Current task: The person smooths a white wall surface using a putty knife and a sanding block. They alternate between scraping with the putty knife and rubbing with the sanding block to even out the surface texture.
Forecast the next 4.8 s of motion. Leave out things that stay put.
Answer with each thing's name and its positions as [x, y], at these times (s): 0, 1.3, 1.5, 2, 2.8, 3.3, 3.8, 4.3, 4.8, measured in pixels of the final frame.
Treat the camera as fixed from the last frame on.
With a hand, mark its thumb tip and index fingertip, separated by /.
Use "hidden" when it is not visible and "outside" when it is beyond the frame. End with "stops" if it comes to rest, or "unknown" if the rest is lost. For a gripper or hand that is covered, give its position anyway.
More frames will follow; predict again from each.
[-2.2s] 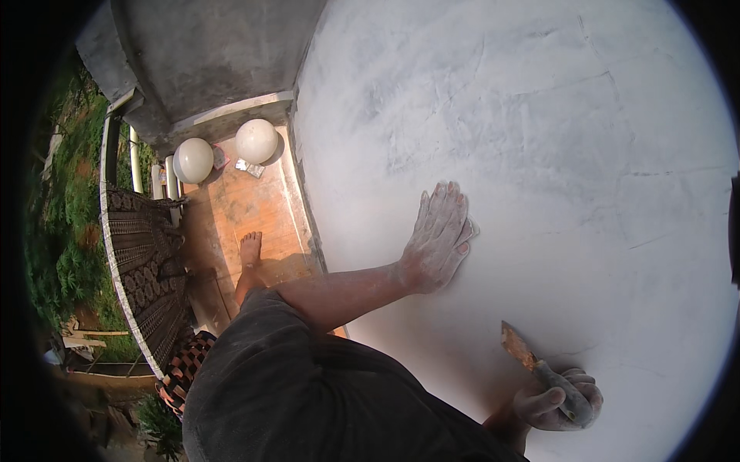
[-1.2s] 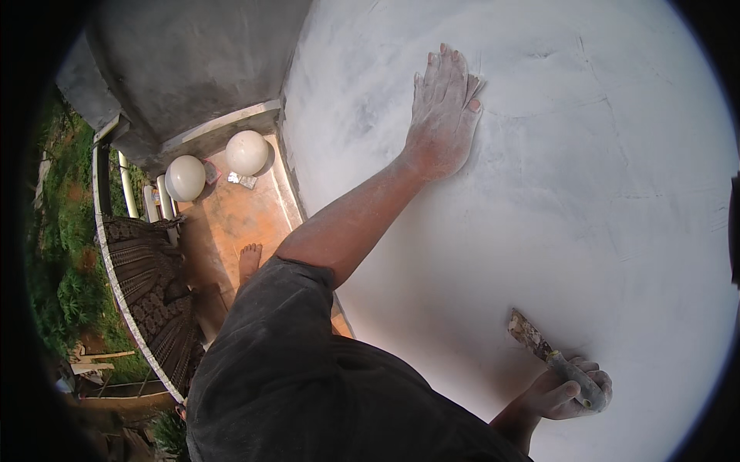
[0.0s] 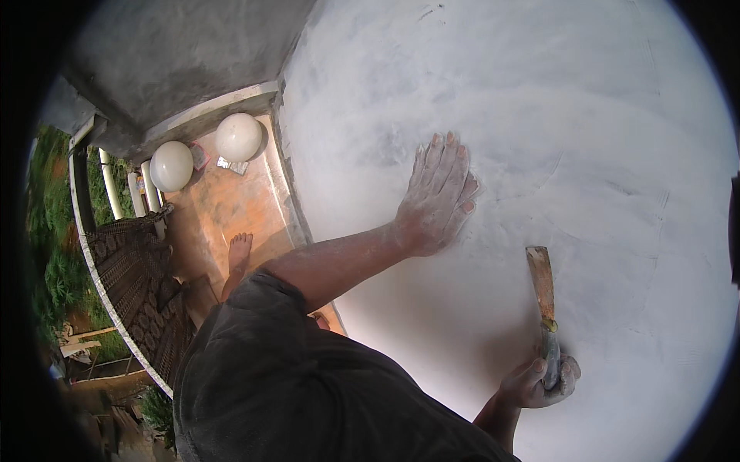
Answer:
worn putty knife with grey and yellow handle: [548, 320] [543, 320] [538, 321] [534, 319] [534, 305] [384, 255] [329, 231] [323, 250] [459, 183]
folded reddish-brown sandpaper pad: [453, 176] [387, 40] [408, 184] [398, 117] [377, 1] [318, 133] [299, 150] [284, 141] [286, 148]
left hand: [463, 210]/[452, 160] [416, 108]/[391, 73] [422, 157]/[403, 118] [417, 113]/[394, 77] [372, 9]/[374, 6] [296, 103]/[321, 100] [277, 120]/[300, 123] [263, 119]/[284, 119] [310, 164]/[317, 145]
right hand: [542, 366]/[572, 359] [544, 363]/[551, 342] [534, 357]/[556, 353] [536, 359]/[542, 350] [535, 349]/[552, 343] [413, 283]/[397, 259] [318, 224]/[324, 234] [312, 246]/[326, 253] [399, 220]/[400, 210]

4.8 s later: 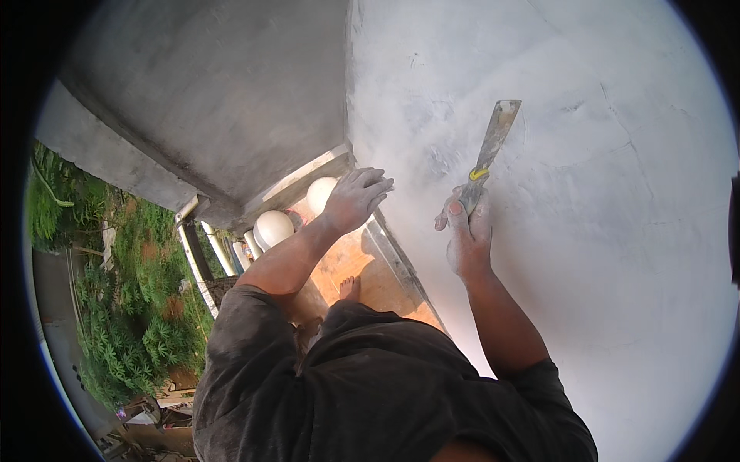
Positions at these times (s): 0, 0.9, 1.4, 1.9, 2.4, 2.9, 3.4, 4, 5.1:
worn putty knife with grey and yellow handle: [481, 170] [622, 211] [448, 275] [433, 269] [426, 224] [396, 142] outside [477, 28] [465, 49]
folded reddish-brown sandpaper pad: [364, 187] [368, 196] [365, 184] [410, 297] [424, 264] [412, 208] [440, 268] [443, 252] [590, 248]
left hand: [384, 194]/[385, 180] [345, 205]/[353, 203] [344, 195]/[350, 193] [400, 292]/[404, 289] [421, 239]/[430, 245] [401, 164]/[407, 128] outside [471, 32]/outside [481, 61]/[485, 7]
right hand: [445, 208]/[449, 203] [547, 238]/[538, 208] [442, 293]/[450, 293] [432, 302]/[441, 286] [419, 268]/[430, 247] [409, 199]/[419, 196] [442, 259]/[451, 256] [443, 242]/[452, 239] [582, 231]/[616, 227]

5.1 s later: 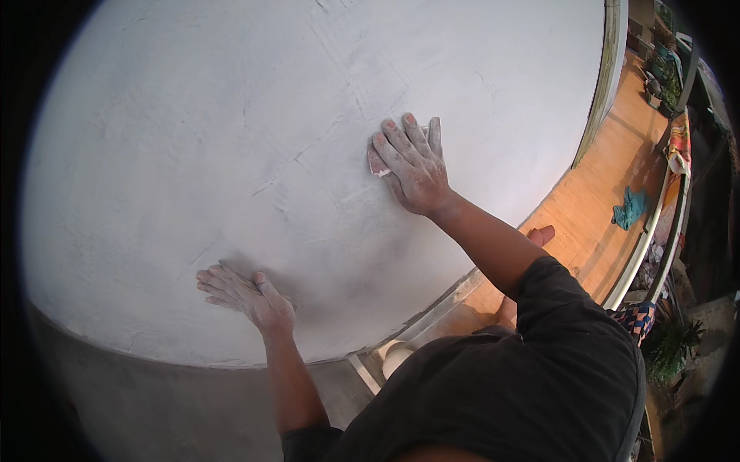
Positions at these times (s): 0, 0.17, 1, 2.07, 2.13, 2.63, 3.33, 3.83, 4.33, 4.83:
worn putty knife with grey and yellow handle: [250, 283] [251, 283] [258, 281] [262, 284] [262, 286] [287, 265] stops
folded reddish-brown sandpaper pad: [395, 151] [465, 93] [489, 35] [436, 36] [436, 42] outside [482, 1] [448, 15] outside outside
right hand: [383, 160]/[370, 132] [428, 116]/[439, 81] [474, 51]/[475, 25] [420, 74]/[427, 15] [419, 79]/[421, 16] [439, 17]/outside [439, 42]/[467, 2] [430, 53]/[434, 2] [412, 21]/outside [416, 15]/outside

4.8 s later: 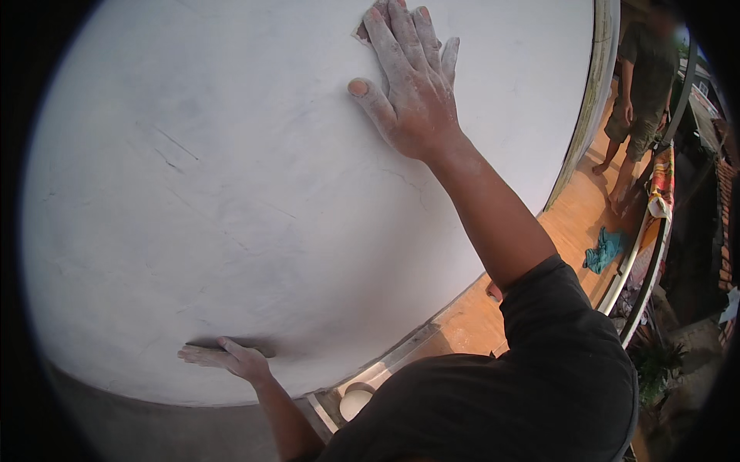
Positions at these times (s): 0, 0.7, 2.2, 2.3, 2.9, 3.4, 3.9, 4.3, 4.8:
folded reddish-brown sandpaper pad: [393, 25] [396, 27] [417, 156] [415, 164] [416, 169] [417, 172] [402, 191] [391, 217] [409, 156]
right hand: [320, 124]/[339, 44] [315, 111]/[346, 36] [375, 204]/[407, 151] [373, 213]/[401, 160] unknown

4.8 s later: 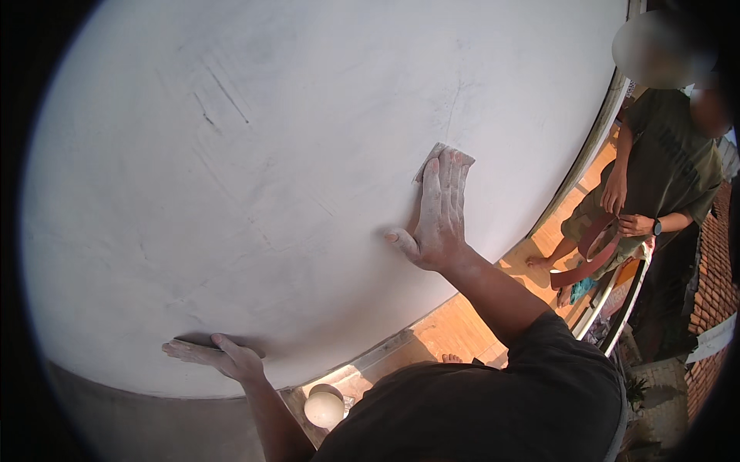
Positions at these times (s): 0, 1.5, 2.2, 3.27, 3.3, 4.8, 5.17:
worn putty knife with grey and yellow handle: [217, 344] [315, 397] hidden [248, 303] stops
folded reddish-brown sandpaper pad: [445, 167] [413, 130] [417, 70] [432, 200] [432, 182] [438, 122] [430, 64]
left hand: [211, 335]/[171, 342] [321, 396]/[320, 393] [251, 330]/[227, 303] [251, 300]/[214, 277] stops
right hand: [374, 222]/[428, 142] [341, 201]/[392, 120] [340, 173]/[401, 87] [370, 231]/[405, 159] [367, 219]/[407, 143] [376, 204]/[424, 125] [359, 181]/[415, 94]

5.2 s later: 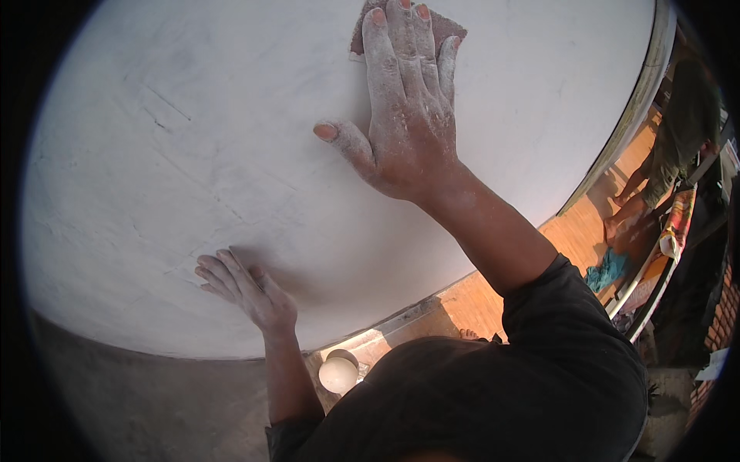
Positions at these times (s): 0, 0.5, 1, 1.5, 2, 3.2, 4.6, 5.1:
worn putty knife with grey and yellow handle: [249, 271] [249, 277] [254, 270] [254, 269] [254, 268] [260, 270] [267, 265] [267, 266]
folded reddish-brown sandpaper pad: [406, 32] [426, 36] [441, 113] [435, 171] [432, 152] [399, 147] [392, 163] [395, 102]
right hand: [341, 159]/[390, 67] [350, 143]/[399, 46] [373, 181]/[416, 102] [375, 206]/[415, 130] [369, 206]/[404, 130] [339, 217]/[371, 133] [336, 215]/[372, 130] [333, 188]/[367, 85]

